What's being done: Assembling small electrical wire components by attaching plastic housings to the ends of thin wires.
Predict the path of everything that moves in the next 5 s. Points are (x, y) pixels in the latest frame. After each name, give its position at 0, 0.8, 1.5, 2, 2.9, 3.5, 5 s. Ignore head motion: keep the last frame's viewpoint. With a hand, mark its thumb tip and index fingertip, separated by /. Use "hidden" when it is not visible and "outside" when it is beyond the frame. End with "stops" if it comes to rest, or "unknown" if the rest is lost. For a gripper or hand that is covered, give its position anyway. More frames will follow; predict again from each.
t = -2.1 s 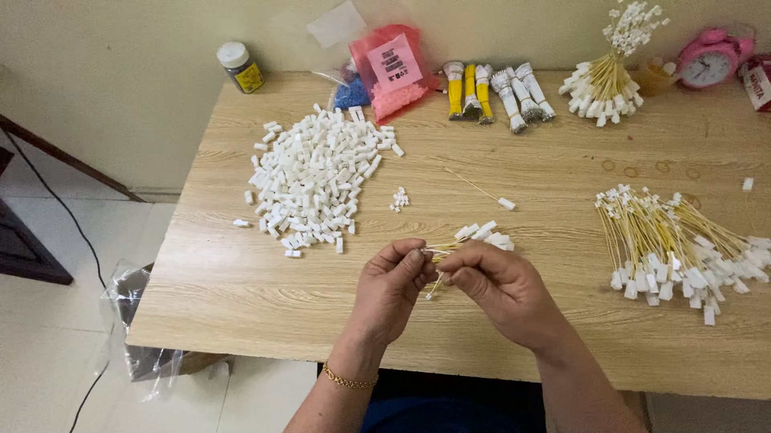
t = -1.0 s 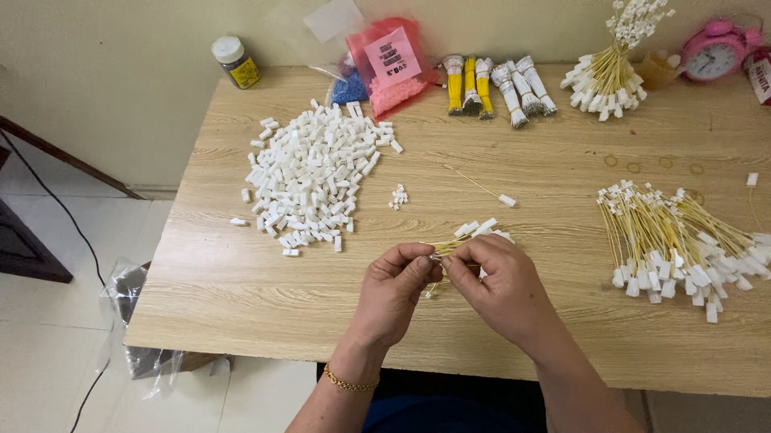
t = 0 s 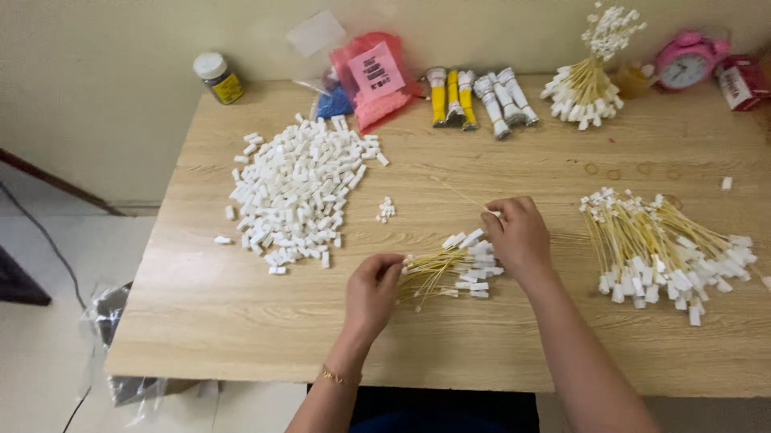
yellow wire with white housing: (470, 200) (440, 270) (477, 282) (454, 259) (458, 263) (458, 288) (456, 287)
tiny white plastic housing: hidden hidden hidden hidden (387, 236) (414, 276) (424, 283)
left hand: (402, 267)/(402, 258) (440, 270)/(438, 258) (422, 294)/(422, 290) (395, 249)/(384, 235) (387, 244)/(386, 234) (406, 281)/(413, 268) (415, 285)/(424, 275)
right hand: (486, 218)/(491, 210) (453, 277)/(446, 265) (429, 286)/(422, 282) (439, 265)/(436, 266) (441, 266)/(440, 264) (440, 286)/(442, 290) (440, 286)/(444, 295)

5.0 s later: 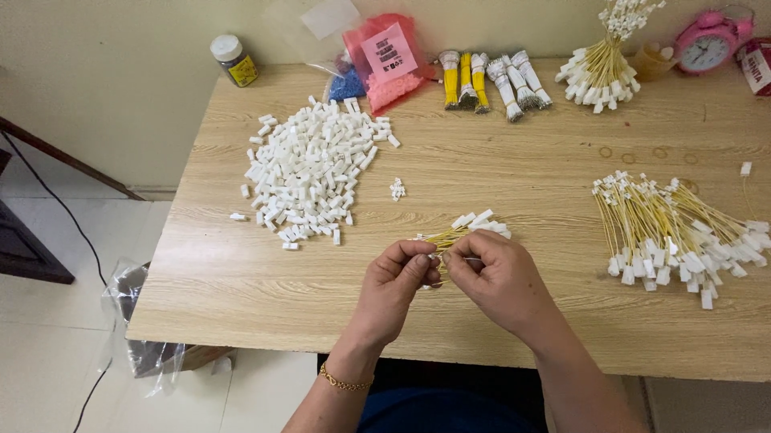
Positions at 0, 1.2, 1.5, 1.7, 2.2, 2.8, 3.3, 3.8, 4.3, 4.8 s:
yellow wire with white housing: (464, 257) (463, 252) (464, 255) (464, 255) (464, 254) (461, 249) (438, 245) hidden hidden hidden
bundle of yellow wires with white housings: (458, 241) (458, 241) (458, 241) (458, 241) (458, 241) (458, 241) (458, 241) (453, 240) (494, 195) (503, 226)
left hand: (424, 256)/(432, 247) (423, 247)/(430, 242) (428, 250)/(434, 244) (427, 251)/(433, 245) (427, 251)/(434, 245) (425, 248)/(432, 242) (407, 245)/(410, 240) (380, 255)/(382, 246) (380, 260)/(381, 252) (383, 261)/(387, 252)
right hand: (448, 255)/(451, 264) (447, 253)/(447, 254) (447, 251)/(454, 258) (448, 250)/(457, 259) (450, 253)/(457, 262) (443, 246)/(450, 255) (453, 252)/(448, 243) (451, 253)/(449, 242) (471, 207)/(474, 202) (480, 219)/(484, 214)

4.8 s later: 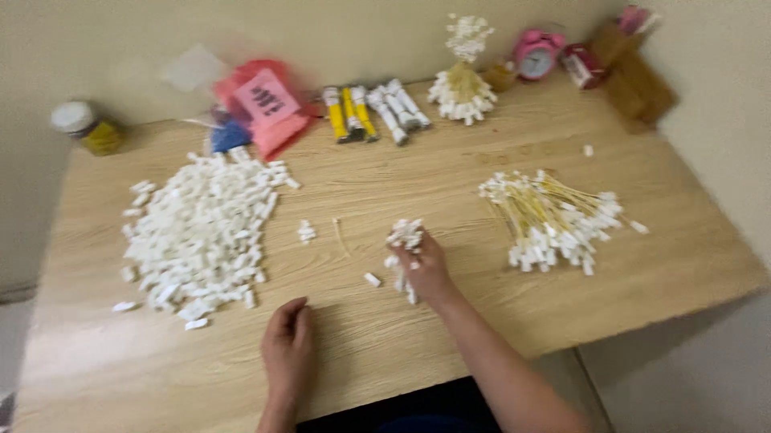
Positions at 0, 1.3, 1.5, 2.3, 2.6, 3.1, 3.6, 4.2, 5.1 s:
bundle of yellow wires with white housings: (405, 255) (389, 270) (378, 276) (380, 310) (394, 364) (421, 348) (409, 333) (393, 341) (389, 360)
handful of yellow wires with white housings: (528, 220) (528, 220) (528, 220) (528, 220) (528, 220) (528, 220) (528, 220) (524, 214) (469, 239)
left hand: (305, 313)/(307, 303) (374, 275)/(369, 264) (377, 294)/(347, 241) (397, 309)/(402, 285) (406, 364)/(423, 358) (421, 360)/(433, 360) (405, 334)/(425, 331) (400, 336)/(409, 337) (397, 339)/(403, 341)
right hand: (390, 246)/(393, 240) (376, 245)/(372, 252) (360, 258)/(358, 254) (359, 280)/(365, 266) (402, 257)/(387, 237) (389, 310)/(368, 325) (377, 300)/(382, 301) (485, 225)/(513, 215) (448, 232)/(478, 211)

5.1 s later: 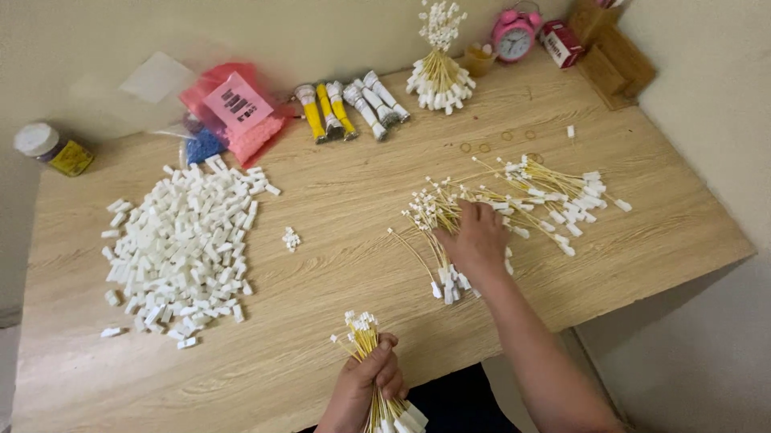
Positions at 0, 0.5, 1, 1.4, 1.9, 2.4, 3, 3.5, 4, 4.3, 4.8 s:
bundle of yellow wires with white housings: (376, 373) (378, 376) (374, 371) (372, 365) (372, 363) (372, 366) (345, 310) (331, 305) (378, 399) (380, 402) (351, 382)
handful of yellow wires with white housings: (455, 233) (442, 239) (462, 202) (477, 201) (515, 168) (511, 170) (376, 262) hidden hidden hidden hidden
handful of yellow wires with white housings: hidden hidden hidden hidden hidden hidden hidden hidden (415, 248) (415, 248) (425, 236)
left hand: (387, 343)/(394, 344) (388, 343)/(394, 343) (387, 342)/(394, 342) (389, 342)/(394, 341) (388, 341)/(393, 341) (389, 343)/(393, 342) (369, 287)/(356, 312) (338, 274)/(346, 280) (374, 355)/(395, 354) (381, 357)/(399, 358) (337, 337)/(352, 341)
right hand: (433, 230)/(462, 205) (412, 255)/(437, 228) (449, 195)/(463, 198) (465, 184)/(467, 198) (530, 137)/(503, 149) (526, 139)/(511, 133) (354, 243)/(344, 248) (344, 261)/(340, 251) (341, 312)/(330, 334) (347, 342)/(325, 351) (402, 261)/(406, 238)

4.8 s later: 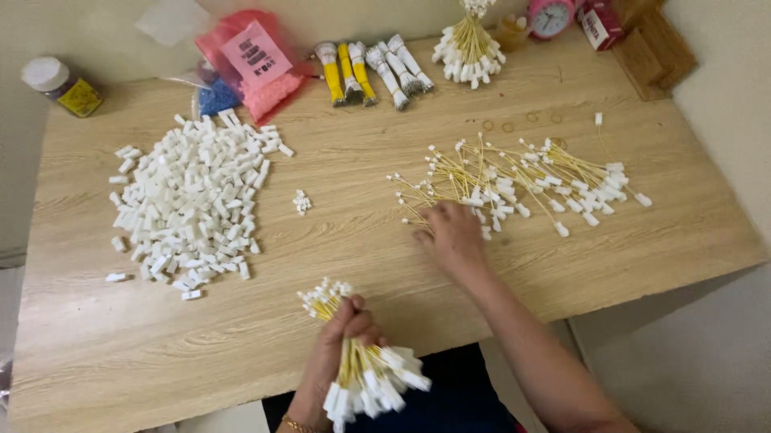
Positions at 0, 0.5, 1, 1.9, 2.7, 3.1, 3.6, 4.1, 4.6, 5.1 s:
bundle of yellow wires with white housings: (355, 346) (342, 329) (342, 326) (342, 329) (341, 307) (357, 291) (340, 298) (344, 300) stops
handful of yellow wires with white housings: (443, 209) (441, 200) (440, 213) (467, 168) (405, 210) (378, 278) hidden hidden hidden hidden
left hand: (345, 302)/(359, 307) (332, 288)/(343, 293) (331, 291)/(345, 293) (332, 292)/(345, 295) (346, 274)/(358, 271) (384, 274)/(386, 254) (335, 260)/(337, 279) (334, 267)/(341, 266) stops
right hand: (415, 234)/(420, 211) (418, 196)/(428, 199) (421, 221)/(431, 208) (462, 161)/(450, 163) (400, 199)/(386, 207) (362, 256)/(344, 254) (461, 198)/(483, 191) (476, 181)/(477, 186) (425, 197)/(460, 167) (445, 193)/(449, 189)

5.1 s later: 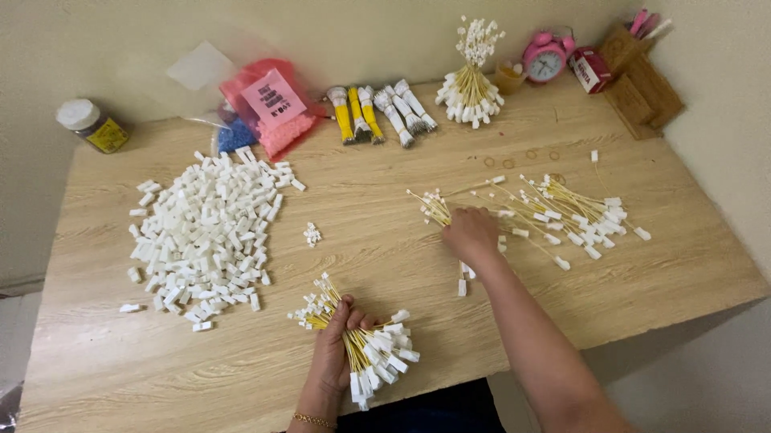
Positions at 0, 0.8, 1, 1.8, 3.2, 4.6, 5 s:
bundle of yellow wires with white housings: (354, 334) (354, 335) (356, 333) (361, 316) (381, 370) (368, 355) (367, 354)
handful of yellow wires with white housings: (458, 229) (452, 214) (447, 212) (412, 245) hidden hidden hidden
few yellow wires with white housings: hidden hidden hidden (521, 239) (521, 239) (521, 236) (498, 217)
left hand: (344, 302)/(349, 302) (344, 304)/(350, 301) (346, 303)/(351, 301) (379, 286)/(381, 267) (381, 338)/(387, 332) (368, 324)/(374, 319) (368, 326)/(374, 319)
right hand: (451, 226)/(455, 223) (438, 208)/(436, 200) (432, 207)/(428, 204) (403, 231)/(388, 242) (420, 231)/(430, 218) (530, 250)/(540, 255) (493, 226)/(502, 230)

